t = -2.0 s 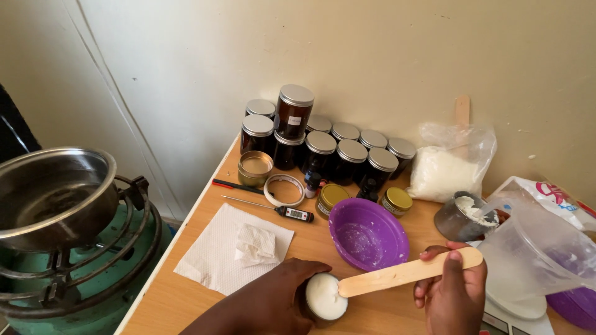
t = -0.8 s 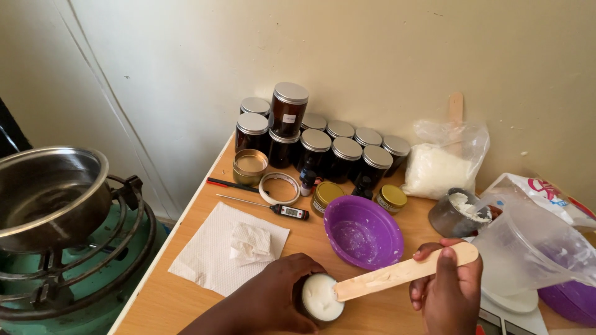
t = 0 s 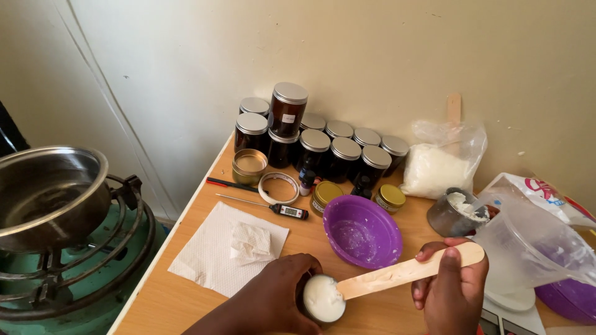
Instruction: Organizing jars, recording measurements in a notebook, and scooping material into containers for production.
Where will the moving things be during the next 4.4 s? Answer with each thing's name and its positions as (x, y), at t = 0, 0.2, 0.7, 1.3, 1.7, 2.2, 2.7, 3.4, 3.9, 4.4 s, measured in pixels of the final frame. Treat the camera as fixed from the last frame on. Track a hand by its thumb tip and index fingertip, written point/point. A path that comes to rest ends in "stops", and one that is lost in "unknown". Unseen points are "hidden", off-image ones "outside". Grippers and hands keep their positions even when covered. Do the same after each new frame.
wide wooden craft stick: (410, 271) (400, 272) (412, 273) (380, 275) (410, 272) (386, 274) (413, 271) (414, 271) (381, 273) (411, 268)
right hand: (453, 251)/(449, 245) (437, 250)/(431, 247) (454, 253)/(449, 247) (420, 254)/(415, 250) (452, 252)/(447, 247) (423, 254)/(418, 251) (454, 254)/(447, 247) (455, 254)/(449, 248) (418, 255)/(414, 251) (449, 252)/(446, 247)

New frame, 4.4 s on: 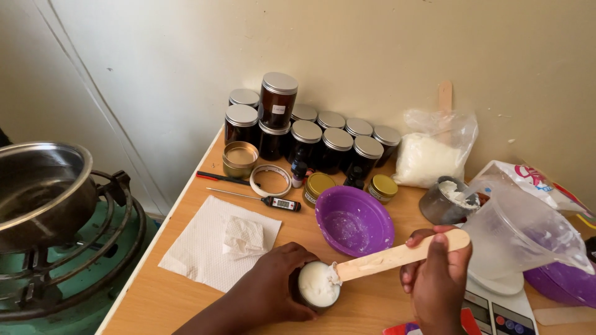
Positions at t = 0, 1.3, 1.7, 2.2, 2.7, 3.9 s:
wide wooden craft stick: (402, 255) (383, 267) (415, 253) (407, 253) (381, 259) (414, 254)
left hand: (314, 321)/(322, 266) (314, 320)/(317, 263) (316, 325)/(319, 252) (315, 318)/(321, 263) (313, 320)/(321, 262) (312, 310)/(319, 258)
right hand: (440, 239)/(437, 234) (424, 271)/(391, 272) (441, 246)/(428, 233) (430, 241)/(428, 239) (407, 242)/(404, 243) (436, 241)/(432, 238)

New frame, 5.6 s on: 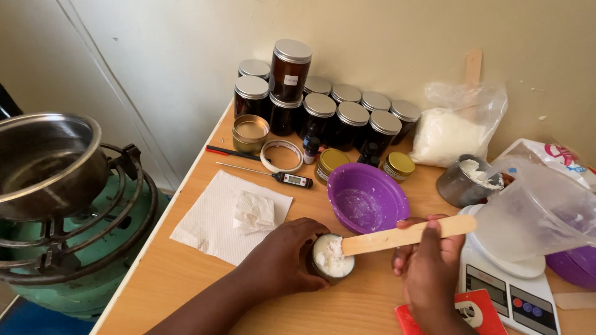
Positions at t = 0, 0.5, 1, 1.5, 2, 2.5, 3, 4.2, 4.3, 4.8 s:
small glass jar of white wax: (331, 257) (331, 257) (330, 257) (332, 258) (331, 258) (335, 250) (367, 174) (354, 162) (352, 173) (330, 256)
wide wooden craft stick: (408, 235) (436, 230) (405, 238) (424, 234) (399, 238) (440, 233) (461, 215) (433, 213) (438, 213) (428, 225)
left hand: (324, 289)/(330, 237) (325, 291)/(328, 230) (325, 290)/(332, 237) (327, 295)/(330, 238) (327, 296)/(332, 238) (334, 283)/(332, 229) (359, 187)/(374, 150) (343, 179)/(349, 139) (356, 200)/(347, 169) (329, 290)/(329, 248)
right hand: (433, 222)/(432, 223) (462, 216)/(459, 213) (430, 224)/(427, 222) (448, 221)/(446, 221) (424, 223)/(420, 222) (468, 231)/(463, 220) (494, 228)/(476, 222) (449, 213)/(440, 214) (457, 212)/(445, 212) (466, 224)/(452, 215)

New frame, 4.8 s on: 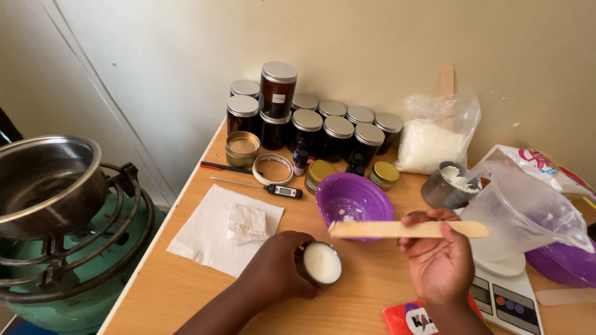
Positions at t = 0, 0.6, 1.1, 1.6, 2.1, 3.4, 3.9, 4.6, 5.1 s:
small glass jar of white wax: (319, 263) (315, 256) (320, 263) (330, 206) hidden (314, 269) (318, 274) stops
wide wooden craft stick: (410, 230) (400, 241) (406, 229) (423, 237) (404, 236) (403, 231) (398, 239) (382, 245) (402, 242)
left hand: (319, 295)/(319, 256) (324, 285)/(322, 245) (324, 293)/(324, 247) (325, 216)/(342, 180) (333, 189)/(373, 173) (321, 308)/(316, 252) (312, 302)/(317, 248) (310, 306)/(319, 255) (308, 303)/(316, 255)
right hand: (443, 228)/(431, 220) (430, 231)/(421, 226) (447, 215)/(427, 225) (454, 244)/(440, 239) (403, 256)/(408, 246) (439, 217)/(420, 223) (424, 225)/(422, 213) (405, 227)/(405, 226) (428, 220)/(425, 218)

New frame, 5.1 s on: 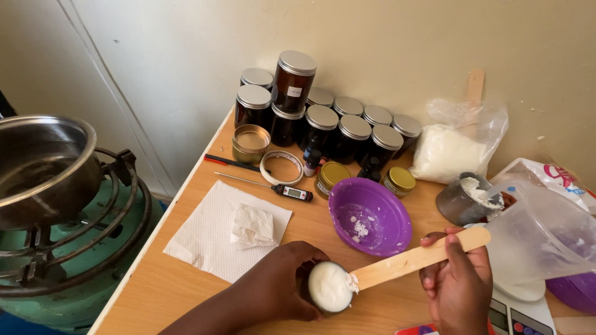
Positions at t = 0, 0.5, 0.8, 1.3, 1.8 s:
wide wooden craft stick: (420, 258) (409, 261) (393, 265) (422, 258) (403, 260)
right hand: (451, 237)/(448, 234) (439, 240)/(436, 237) (423, 244)/(420, 242) (453, 242)/(450, 239) (434, 242)/(430, 241)

